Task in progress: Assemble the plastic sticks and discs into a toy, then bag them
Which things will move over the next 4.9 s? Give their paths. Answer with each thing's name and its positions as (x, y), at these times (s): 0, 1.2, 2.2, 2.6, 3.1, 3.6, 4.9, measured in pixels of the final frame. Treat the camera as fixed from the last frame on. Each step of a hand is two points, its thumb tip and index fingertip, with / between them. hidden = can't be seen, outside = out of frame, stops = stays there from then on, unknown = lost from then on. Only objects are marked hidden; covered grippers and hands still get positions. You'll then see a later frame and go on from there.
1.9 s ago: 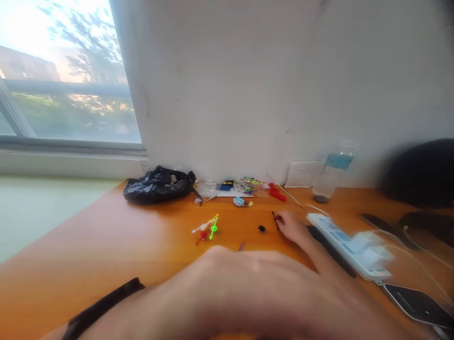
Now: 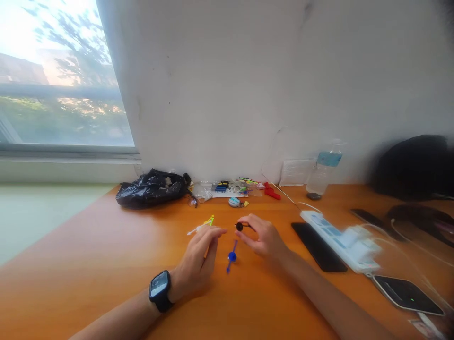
black plastic disc: (240, 227) (218, 230) (224, 235) (224, 238) (224, 243) (224, 245) (222, 233)
black plastic stick: hidden (238, 221) (228, 235) (225, 240) (226, 243) (227, 245) (226, 233)
left hand: (217, 241)/(227, 235) (224, 234)/(221, 227) (229, 244)/(227, 232) (229, 243)/(230, 238) (228, 246)/(230, 243) (228, 249)/(231, 248) (224, 235)/(222, 233)
right hand: (239, 232)/(237, 226) (244, 223)/(238, 221) (235, 233)/(234, 235) (236, 238)/(232, 240) (236, 242)/(232, 245) (236, 244)/(232, 248) (244, 227)/(247, 252)

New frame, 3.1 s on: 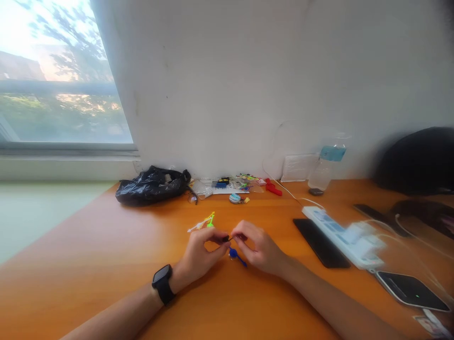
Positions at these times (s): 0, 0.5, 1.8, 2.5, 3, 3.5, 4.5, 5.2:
black plastic disc: (225, 240) (225, 242) (223, 230) (224, 232) (223, 233) (219, 227) (222, 231) (223, 235)
black plastic stick: (226, 240) (227, 242) (226, 230) (226, 231) (227, 233) (221, 227) (224, 231) (226, 235)
left hand: (228, 243)/(230, 240) (229, 246)/(232, 244) (224, 232)/(222, 230) (226, 233)/(224, 231) (226, 233)/(224, 232) (221, 228)/(220, 227) (223, 232)/(222, 230) (226, 234)/(224, 234)
right hand: (237, 239)/(232, 242) (237, 241)/(232, 245) (245, 223)/(247, 248) (245, 223)/(247, 249) (245, 223)/(247, 249) (246, 221)/(246, 246) (263, 207)/(259, 242) (258, 210)/(252, 244)

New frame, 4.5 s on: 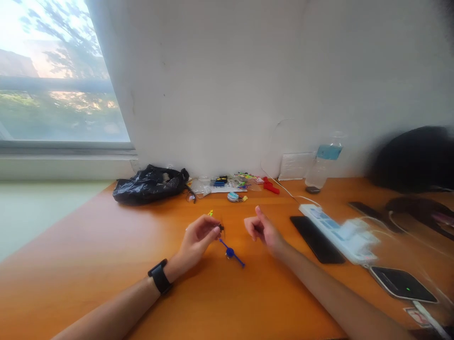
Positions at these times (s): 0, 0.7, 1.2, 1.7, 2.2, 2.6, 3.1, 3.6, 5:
blue stick-and-disc toy: (230, 252) (230, 252) (230, 252) (230, 252) (228, 250) (229, 243) stops
right hand: (261, 205)/(257, 239) (256, 208)/(250, 242) (252, 209)/(250, 242) (234, 237)/(227, 222) (228, 253)/(227, 253) (233, 232)/(229, 228) (236, 237)/(227, 234) (233, 238)/(233, 240) (248, 228)/(259, 247)

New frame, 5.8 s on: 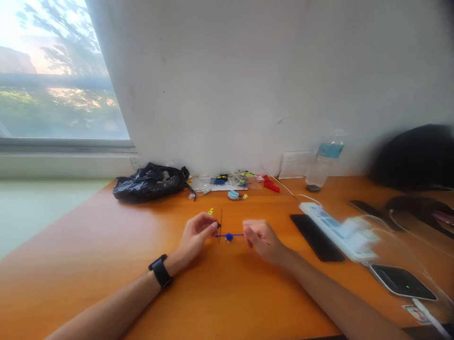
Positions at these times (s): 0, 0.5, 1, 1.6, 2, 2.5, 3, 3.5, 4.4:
black plastic disc: (219, 225) (213, 219) (201, 209) hidden hidden hidden hidden hidden hidden
black plastic stick: (221, 225) (215, 219) (204, 208) hidden hidden hidden hidden hidden hidden
green stick-and-disc toy: hidden (209, 225) (209, 225) (209, 225) (209, 221) (206, 217) (211, 225) (213, 224) (218, 239)
white stick-and-disc toy: hidden hidden hidden (199, 221) hidden hidden hidden hidden (218, 232)
yellow stick-and-disc toy: (211, 212) (211, 212) (211, 212) (211, 212) (211, 212) (209, 209) (218, 214) (219, 217) (226, 230)
left hand: (222, 223)/(218, 226) (214, 218)/(211, 219) (204, 209)/(203, 208) (200, 206)/(198, 210) (212, 225)/(212, 209) (209, 221)/(213, 212) (217, 230)/(222, 216) (216, 226)/(221, 216) (220, 260)/(222, 216)
right hand: (245, 227)/(252, 249) (246, 226)/(255, 249) (236, 227)/(239, 235) (237, 227)/(242, 237) (237, 226)/(241, 236) (238, 225)/(243, 234) (237, 225)/(243, 234) (235, 231)/(240, 236) (228, 248)/(222, 222)

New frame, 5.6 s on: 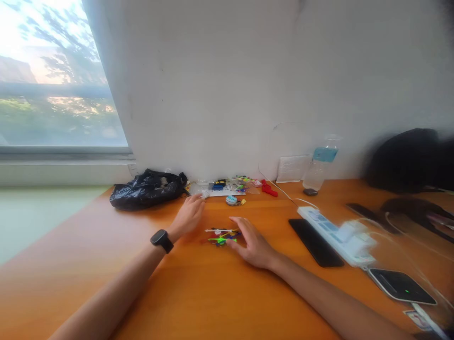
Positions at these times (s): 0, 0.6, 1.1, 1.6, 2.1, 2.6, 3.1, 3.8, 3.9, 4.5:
clear plastic bag: (199, 189) (200, 189) (205, 190) (211, 208) (214, 225) (209, 219) (206, 205) (208, 195) stops
left hand: (204, 203)/(208, 203) (206, 203)/(205, 205) (206, 180)/(201, 179) (211, 188)/(211, 185) (196, 212)/(197, 208) (209, 224)/(202, 226) (210, 210)/(198, 210) (211, 203)/(198, 200) (210, 203)/(195, 200) (216, 202)/(209, 206)
right hand: (229, 241)/(229, 219) (241, 181)/(233, 178) (245, 157)/(242, 161) (224, 199)/(224, 198) (237, 210)/(234, 210) (231, 212)/(229, 209) (232, 194)/(233, 192) (232, 190)/(235, 189) (232, 193)/(233, 191) (231, 215)/(210, 197)

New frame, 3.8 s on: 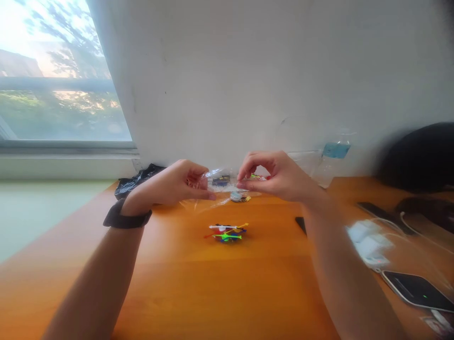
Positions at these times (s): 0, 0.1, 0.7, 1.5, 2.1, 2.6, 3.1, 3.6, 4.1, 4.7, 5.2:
white stick-and-disc toy: (222, 228) (222, 228) (222, 228) (222, 228) (222, 228) (222, 228) (222, 228) (222, 228) (221, 228) (218, 225) (229, 182)
clear plastic bag: (214, 190) (214, 191) (216, 192) (218, 202) (218, 209) (222, 215) (199, 217) (188, 205) (188, 205) (186, 203) (196, 190)
left hand: (216, 198)/(203, 195) (216, 199)/(200, 195) (222, 198)/(214, 202) (223, 227)/(243, 201) (238, 242)/(252, 218) (236, 248)/(257, 213) (223, 226)/(232, 200) (198, 214)/(204, 194) (198, 215)/(205, 197) (197, 212)/(203, 195) (202, 195)/(202, 177)
right hand: (240, 185)/(243, 184) (240, 188)/(241, 186) (239, 212)/(216, 193) (242, 239)/(216, 215) (251, 275)/(205, 230) (262, 269)/(215, 231) (241, 219)/(219, 200) (237, 223)/(240, 216) (236, 237)/(235, 227) (229, 226)/(229, 223) (240, 182)/(240, 182)

